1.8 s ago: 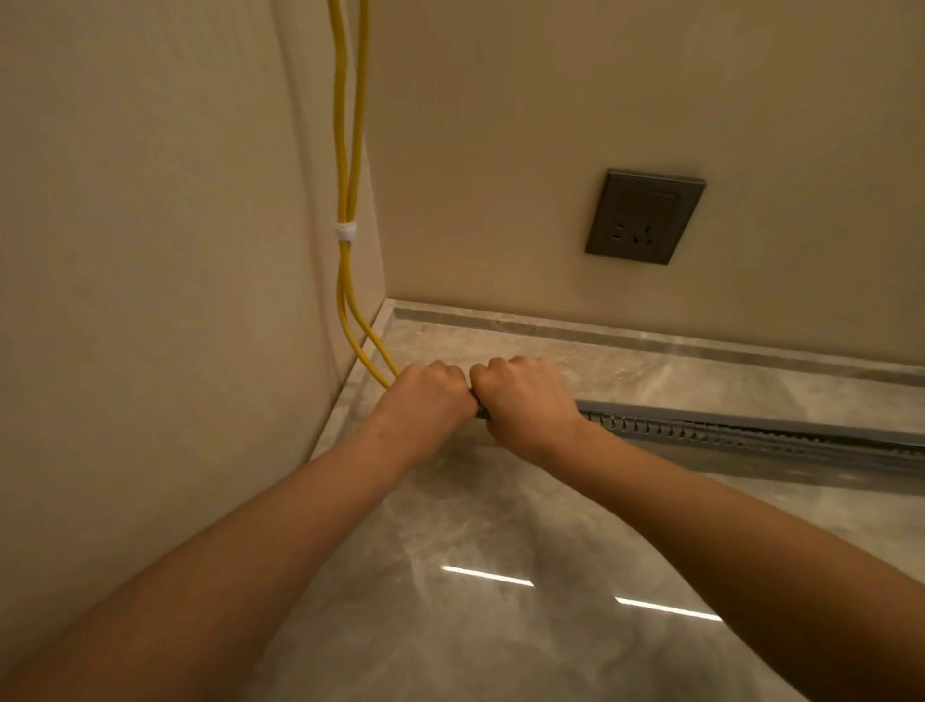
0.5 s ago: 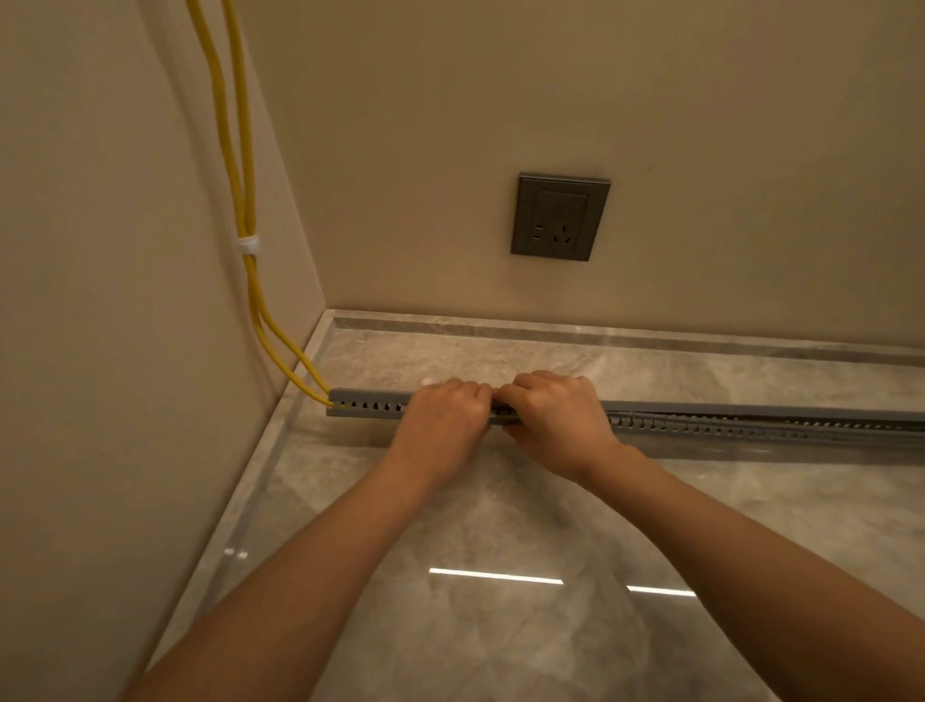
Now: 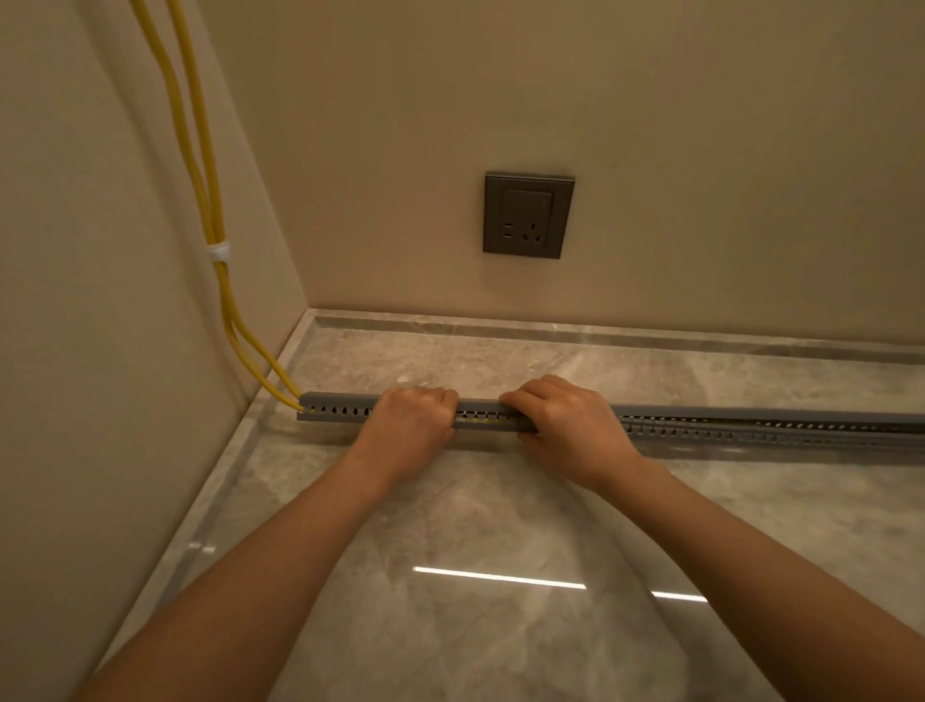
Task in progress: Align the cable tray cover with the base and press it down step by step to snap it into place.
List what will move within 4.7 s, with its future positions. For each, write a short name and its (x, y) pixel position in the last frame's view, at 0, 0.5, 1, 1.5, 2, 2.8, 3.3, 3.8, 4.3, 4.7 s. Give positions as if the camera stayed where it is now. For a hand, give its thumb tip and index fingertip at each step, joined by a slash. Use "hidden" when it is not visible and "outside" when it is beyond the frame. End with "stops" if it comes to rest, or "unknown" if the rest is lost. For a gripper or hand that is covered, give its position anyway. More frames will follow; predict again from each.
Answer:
gray slotted cable tray with cover: (658, 423) (683, 428) (689, 427) (684, 408) (710, 414) (703, 415) (699, 415) (718, 422) (668, 414) (652, 416)
left hand: (433, 446)/(431, 425) (457, 416)/(450, 393) (497, 416)/(494, 401) (541, 412)/(531, 395) (517, 436)/(520, 411) (540, 410)/(530, 393) (571, 412)/(566, 393) (563, 438)/(569, 423) (555, 443)/(561, 418) (547, 443)/(557, 424)
right hand: (524, 420)/(503, 398) (579, 435)/(566, 414) (563, 419)/(548, 397) (565, 411)/(559, 391) (601, 425)/(594, 391) (617, 396)/(607, 391) (610, 396)/(609, 396) (615, 423)/(613, 409) (684, 428)/(676, 400) (671, 402)/(664, 397)

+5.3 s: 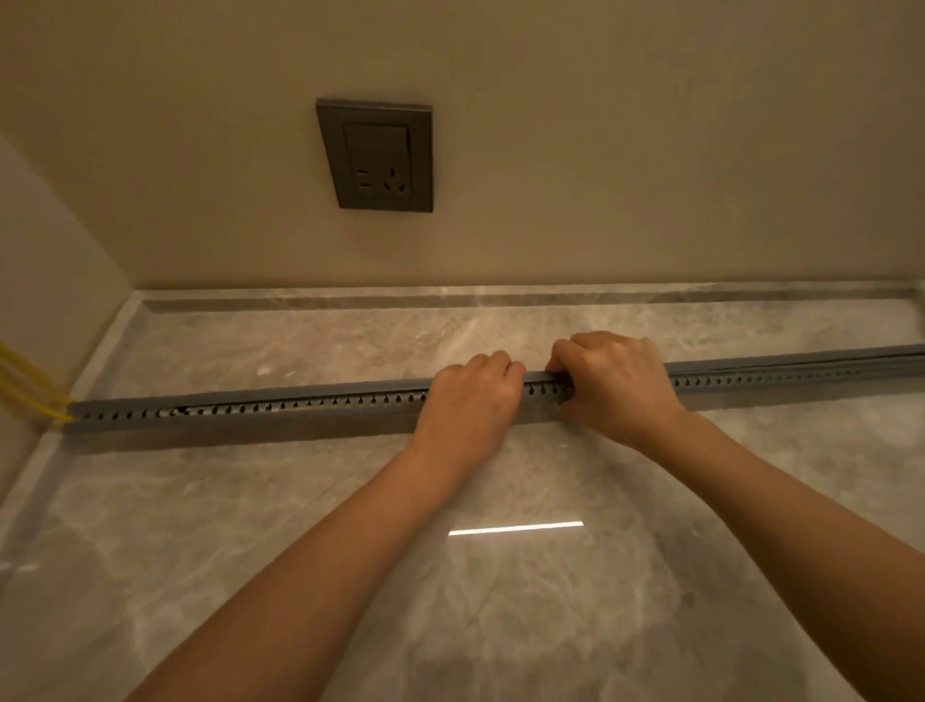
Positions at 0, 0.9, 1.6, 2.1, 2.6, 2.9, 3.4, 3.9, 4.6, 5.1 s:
gray slotted cable tray with cover: (535, 386) (563, 372) (603, 371) (621, 372) (637, 374) (646, 373) (651, 369) (630, 368) stops
left hand: (503, 407)/(506, 388) (519, 379)/(510, 356) (512, 383)/(499, 365) (600, 376)/(595, 351) (617, 367)/(608, 346) (612, 368)/(602, 349) (604, 369)/(598, 354) (611, 365)/(602, 361) (606, 363)/(599, 362) (652, 375)/(669, 343)
right hand: (561, 377)/(558, 365) (642, 380)/(633, 350) (664, 382)/(653, 358) (667, 392)/(656, 363) (663, 384)/(646, 358) (693, 369)/(663, 343) (739, 364)/(721, 348) (740, 369)/(721, 349) (742, 357)/(728, 344) (733, 353)/(734, 346)

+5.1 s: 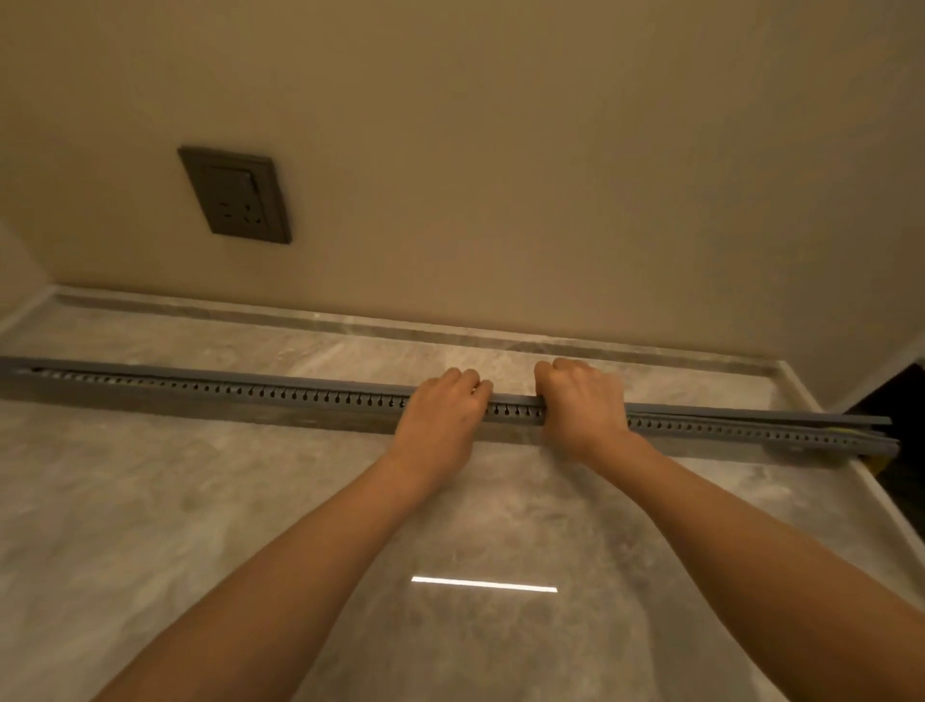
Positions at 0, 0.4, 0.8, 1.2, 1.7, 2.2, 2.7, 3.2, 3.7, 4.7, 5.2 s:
gray slotted cable tray with cover: (448, 404) (467, 416) (483, 417) (498, 415) (494, 413) (499, 407) (496, 410) (497, 405) (510, 412) (515, 414) (527, 412)
left hand: (463, 409)/(485, 382) (484, 419)/(494, 406) (477, 437)/(483, 421) (502, 411)/(497, 395) (508, 413)/(496, 400) (524, 406)/(508, 401) (514, 411)/(503, 403) (514, 404)/(512, 390) (521, 432)/(520, 416) (537, 414)/(535, 401) (614, 413)/(604, 401)
right hand: (553, 400)/(547, 392) (552, 411)/(548, 404) (582, 436)/(576, 401) (554, 435)/(565, 406) (558, 372)/(569, 399) (531, 401)/(561, 399) (564, 415)/(565, 399) (544, 407)/(550, 398) (556, 423)/(552, 405) (626, 429)/(611, 404) (632, 433)/(624, 415)

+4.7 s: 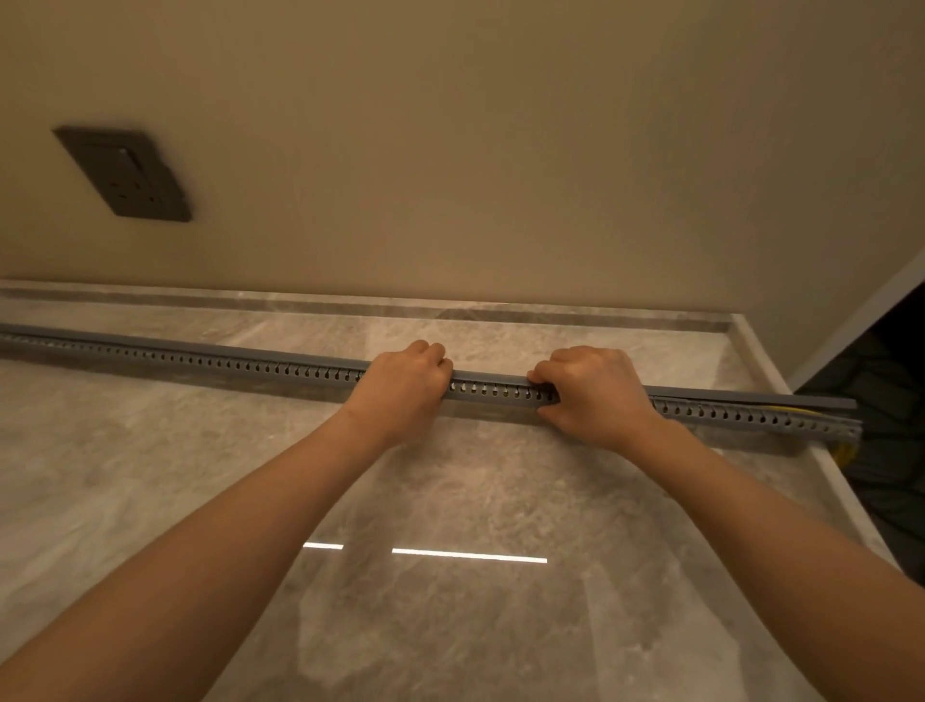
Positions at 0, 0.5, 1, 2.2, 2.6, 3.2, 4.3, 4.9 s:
gray slotted cable tray with cover: (419, 382) (429, 379) (439, 384) (437, 382) (492, 385) (504, 392) (522, 392) (539, 396)
left hand: (443, 382)/(444, 369) (522, 377)/(516, 365) (524, 389)/(509, 372) (519, 390)/(508, 380) (593, 390)/(582, 378) (595, 399)/(585, 384) (667, 402)/(671, 378) (681, 407)/(674, 380)
right hand: (537, 393)/(524, 368) (540, 397)/(535, 379) (585, 411)/(574, 369) (616, 401)/(610, 380) (620, 409)/(623, 392) (703, 410)/(693, 388) (718, 437)/(715, 404) (797, 427)/(781, 388)

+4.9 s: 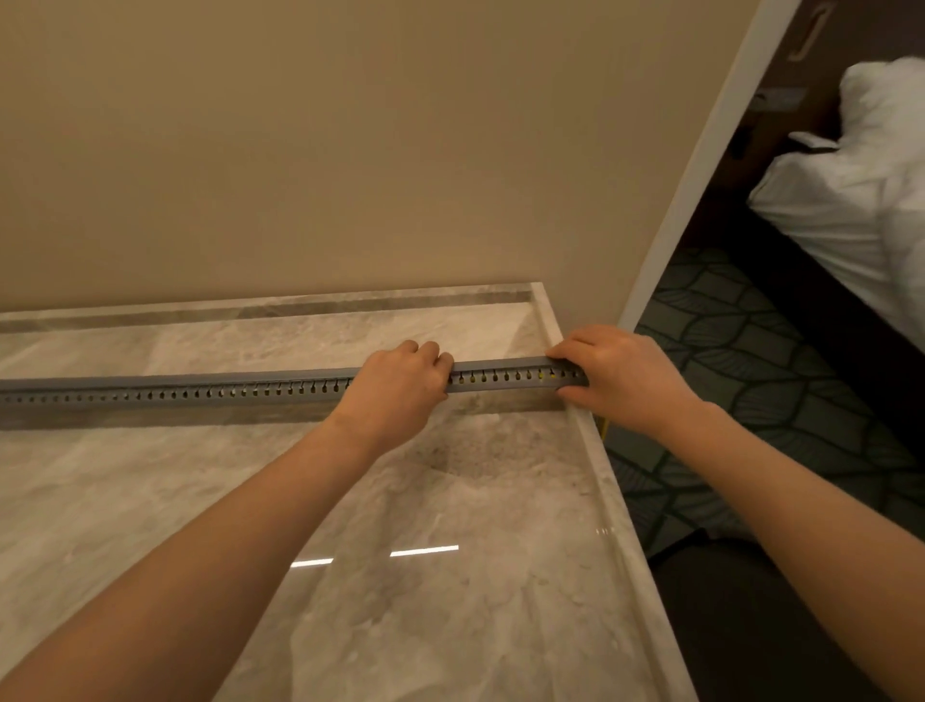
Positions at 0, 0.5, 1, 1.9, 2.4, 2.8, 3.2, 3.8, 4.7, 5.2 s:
gray slotted cable tray with cover: (296, 385) (304, 386) (327, 389) (328, 399) (330, 407) (333, 397) (332, 393) (303, 395) (293, 366) (308, 348)
left hand: (449, 379)/(446, 352) (454, 383)/(446, 358) (542, 371)/(528, 356) (538, 376)/(527, 370) (539, 380)/(526, 389) (535, 385)/(532, 371) (498, 385)/(496, 376) (457, 403)/(455, 370) (417, 335)/(408, 320) (388, 326)/(382, 294)
right hand: (555, 383)/(543, 348) (554, 379)/(552, 359) (559, 372)/(552, 355) (573, 370)/(600, 368) (588, 387)/(614, 379) (598, 381)/(616, 389) (597, 388)/(611, 397) (538, 399)/(581, 385) (447, 331)/(470, 311) (462, 300)/(465, 275)

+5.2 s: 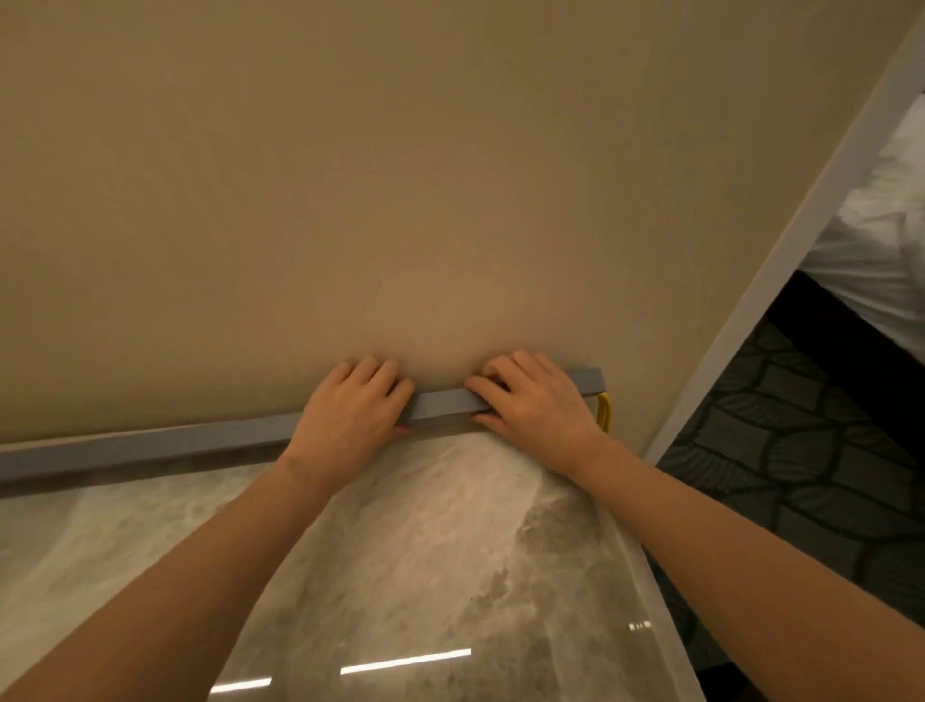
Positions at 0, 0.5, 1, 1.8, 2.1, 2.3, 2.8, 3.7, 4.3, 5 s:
gray slotted cable tray with cover: (296, 428) (230, 418) (265, 405) (265, 405) (265, 405) (256, 426) (255, 444) (245, 446) (253, 435) (274, 421)
left hand: (384, 452)/(375, 414) (266, 498)/(263, 433) outside outside outside outside outside outside outside outside
right hand: (477, 416)/(480, 384) (383, 470)/(357, 442) outside outside outside outside outside outside outside outside

